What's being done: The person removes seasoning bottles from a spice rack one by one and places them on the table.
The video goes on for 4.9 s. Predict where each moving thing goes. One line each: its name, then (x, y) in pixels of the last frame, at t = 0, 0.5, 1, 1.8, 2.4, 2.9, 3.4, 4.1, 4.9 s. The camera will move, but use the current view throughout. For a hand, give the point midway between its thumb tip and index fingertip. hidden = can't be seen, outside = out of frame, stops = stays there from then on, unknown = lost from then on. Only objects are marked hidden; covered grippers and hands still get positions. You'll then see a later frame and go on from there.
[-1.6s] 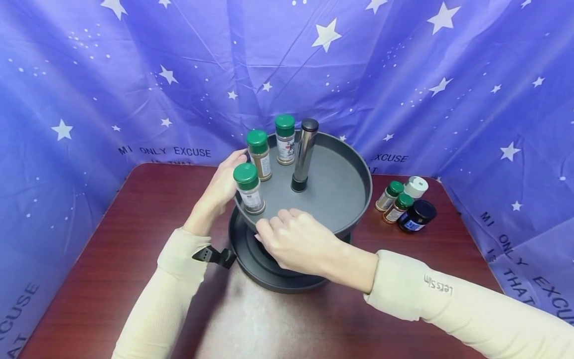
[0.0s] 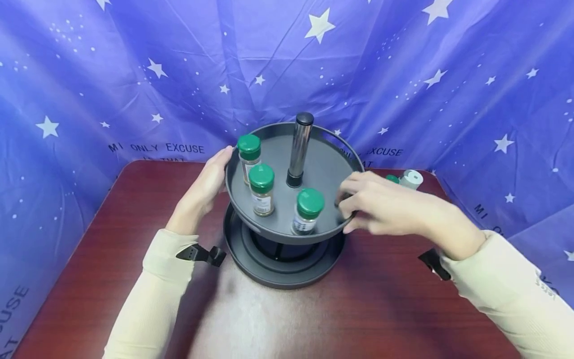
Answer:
right hand: (355, 230) (369, 208) (366, 218) (274, 230) (266, 220) (291, 232) (334, 236) (348, 235) (372, 191)

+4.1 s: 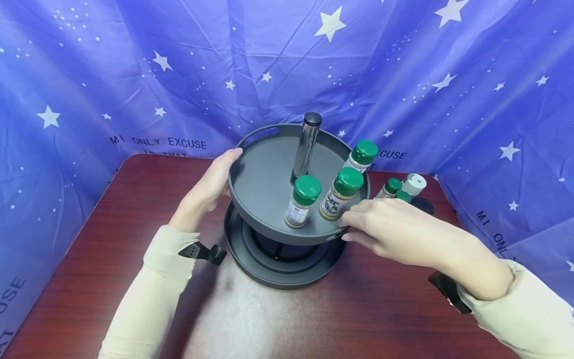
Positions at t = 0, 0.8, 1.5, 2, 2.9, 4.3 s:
green-capped spice bottle with blue and white label: (361, 160) (361, 160) (361, 160) (354, 161) (360, 162) (405, 129)
right hand: (353, 238) (380, 195) (357, 157) (356, 164) (362, 166) (404, 124)

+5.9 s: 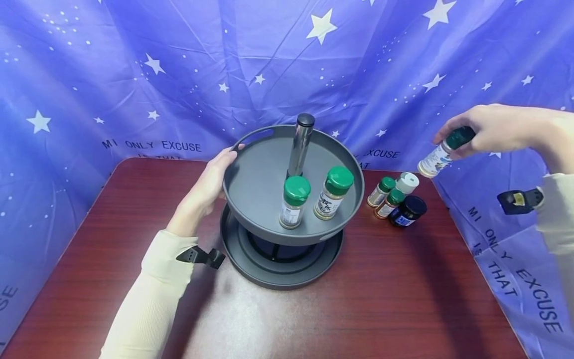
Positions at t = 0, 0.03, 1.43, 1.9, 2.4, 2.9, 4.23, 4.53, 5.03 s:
green-capped spice bottle with blue and white label: (446, 152) (446, 152) hidden hidden hidden (417, 223) hidden (415, 232) (415, 232)

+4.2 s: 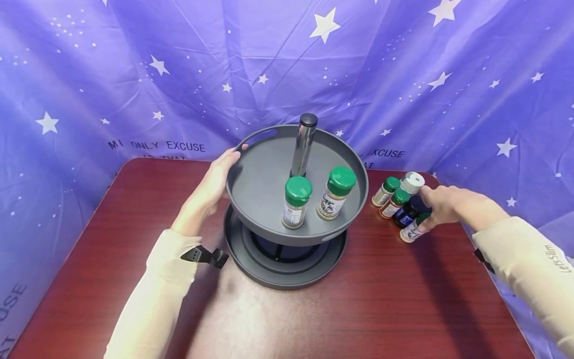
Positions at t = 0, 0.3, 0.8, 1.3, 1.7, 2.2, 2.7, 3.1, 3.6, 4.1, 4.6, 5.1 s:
green-capped spice bottle with black lettering: (336, 193) (336, 193) (336, 193) (336, 193) (336, 193) (336, 193) (332, 200) (330, 203) (334, 197) (363, 167) (407, 140) (421, 140)

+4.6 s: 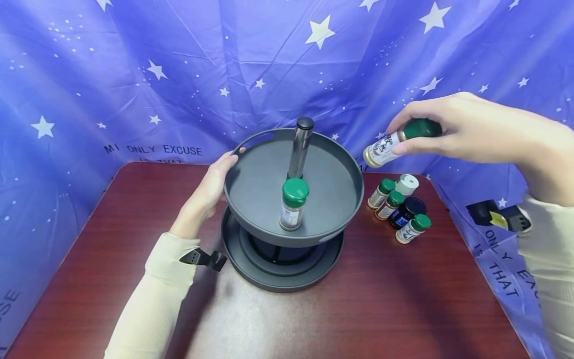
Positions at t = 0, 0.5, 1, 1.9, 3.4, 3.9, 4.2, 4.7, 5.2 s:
green-capped spice bottle with black lettering: (401, 143) (415, 142) (427, 140) (419, 172) (410, 197) (407, 202) (404, 204) (395, 212) (391, 216)
right hand: (399, 144) (418, 138) (428, 136) (425, 167) (424, 190) (421, 197) (416, 201) (407, 206) (403, 211)

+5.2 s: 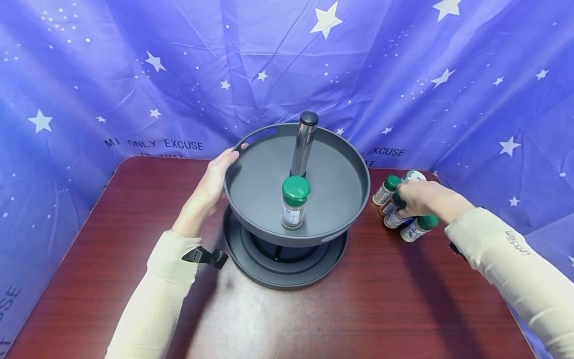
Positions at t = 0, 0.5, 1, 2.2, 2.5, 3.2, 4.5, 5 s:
right hand: (410, 210) (409, 213) (409, 209) (421, 198) (432, 181) (438, 146) (347, 164) (299, 189)

